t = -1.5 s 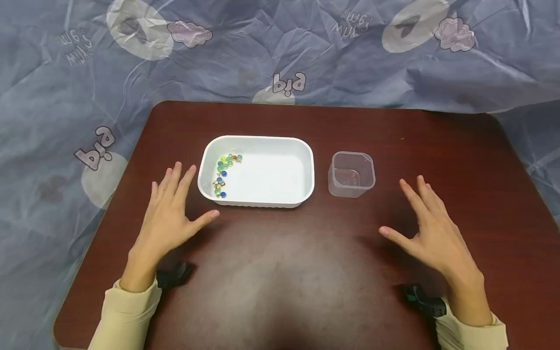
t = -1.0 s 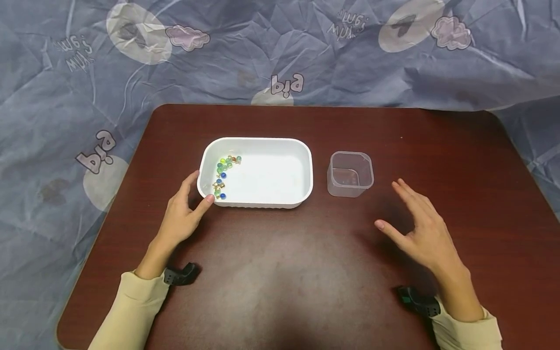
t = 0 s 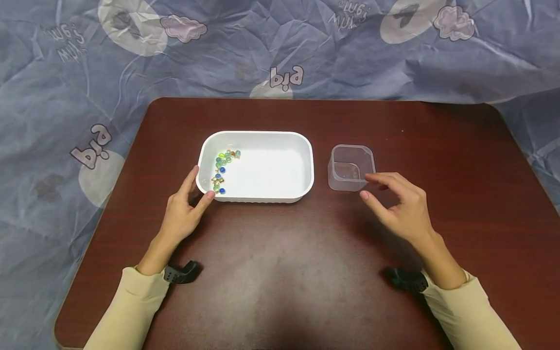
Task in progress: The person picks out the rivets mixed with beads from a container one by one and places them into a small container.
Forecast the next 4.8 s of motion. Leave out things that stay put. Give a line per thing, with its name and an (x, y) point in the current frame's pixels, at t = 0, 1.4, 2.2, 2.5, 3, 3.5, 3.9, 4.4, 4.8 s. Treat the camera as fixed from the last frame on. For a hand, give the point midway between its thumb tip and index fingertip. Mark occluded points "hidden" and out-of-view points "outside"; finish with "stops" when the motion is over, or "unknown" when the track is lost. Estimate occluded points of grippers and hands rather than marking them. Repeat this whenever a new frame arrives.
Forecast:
right hand: (370, 185) (319, 151) (283, 145) (273, 142) (261, 139) (249, 139) (238, 141) (226, 140) (218, 148)

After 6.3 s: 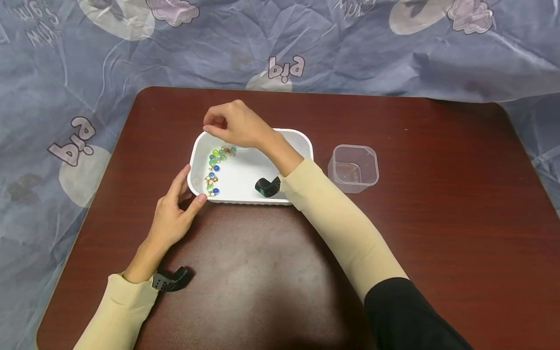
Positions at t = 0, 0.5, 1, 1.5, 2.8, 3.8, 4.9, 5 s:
small gold rivet: (215, 179) (215, 179) (215, 179) (214, 179) (214, 177) (218, 157) (273, 141) (279, 141)
right hand: (211, 130) (212, 158) (221, 176) (221, 181) (223, 179) (224, 158) (281, 143) (288, 143)

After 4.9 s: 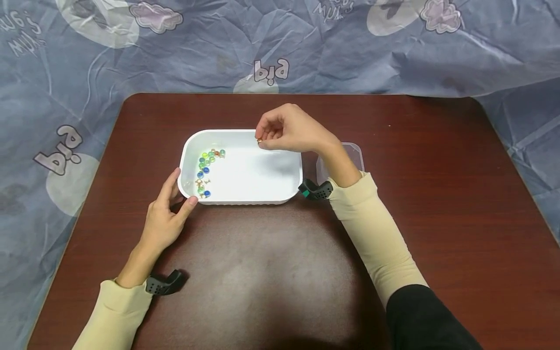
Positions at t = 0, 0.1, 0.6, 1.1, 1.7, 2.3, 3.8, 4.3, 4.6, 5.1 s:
small gold rivet: (260, 141) (266, 140) (286, 136) (313, 134) (339, 128) (334, 174) hidden hidden hidden hidden
right hand: (267, 143) (274, 142) (294, 138) (322, 135) (347, 130) (353, 132) (327, 125) (318, 123) (307, 123) (281, 121)

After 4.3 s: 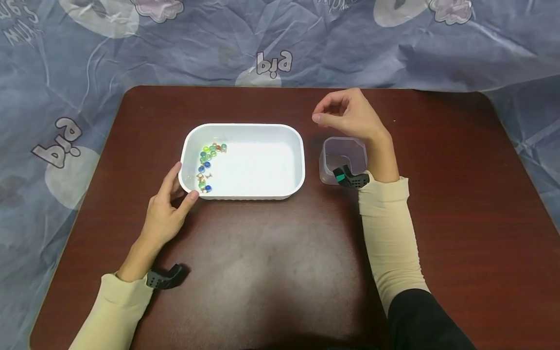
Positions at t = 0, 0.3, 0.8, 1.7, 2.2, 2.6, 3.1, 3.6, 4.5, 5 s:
right hand: (322, 117) (310, 117) (284, 115) (258, 119) (242, 116) (226, 117) (221, 112) (215, 129) (224, 148) (232, 147)

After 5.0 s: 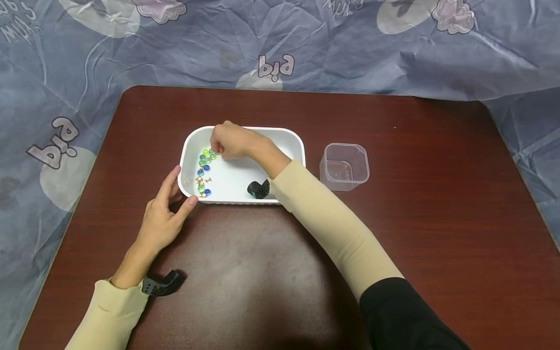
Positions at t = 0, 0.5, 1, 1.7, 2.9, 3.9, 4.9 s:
small gold rivet: hidden hidden hidden hidden (216, 144) (263, 138) (325, 125)
right hand: (232, 151) (228, 151) (238, 149) (238, 156) (225, 145) (271, 139) (333, 124)

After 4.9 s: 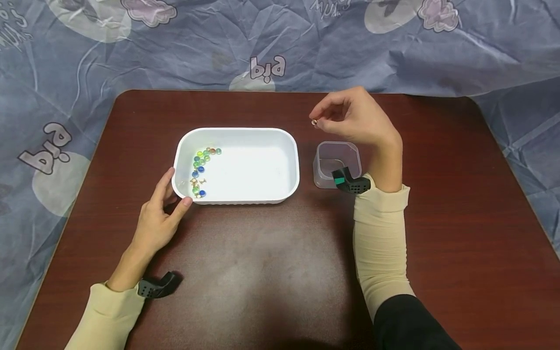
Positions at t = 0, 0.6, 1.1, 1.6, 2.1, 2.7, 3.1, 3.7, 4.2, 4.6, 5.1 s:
small gold rivet: (314, 122) (337, 123) (336, 170) stops
right hand: (322, 121) (343, 118) (345, 122) (344, 121) (340, 121) (306, 120) (281, 127) (257, 124) (234, 128) (211, 129) (201, 136)

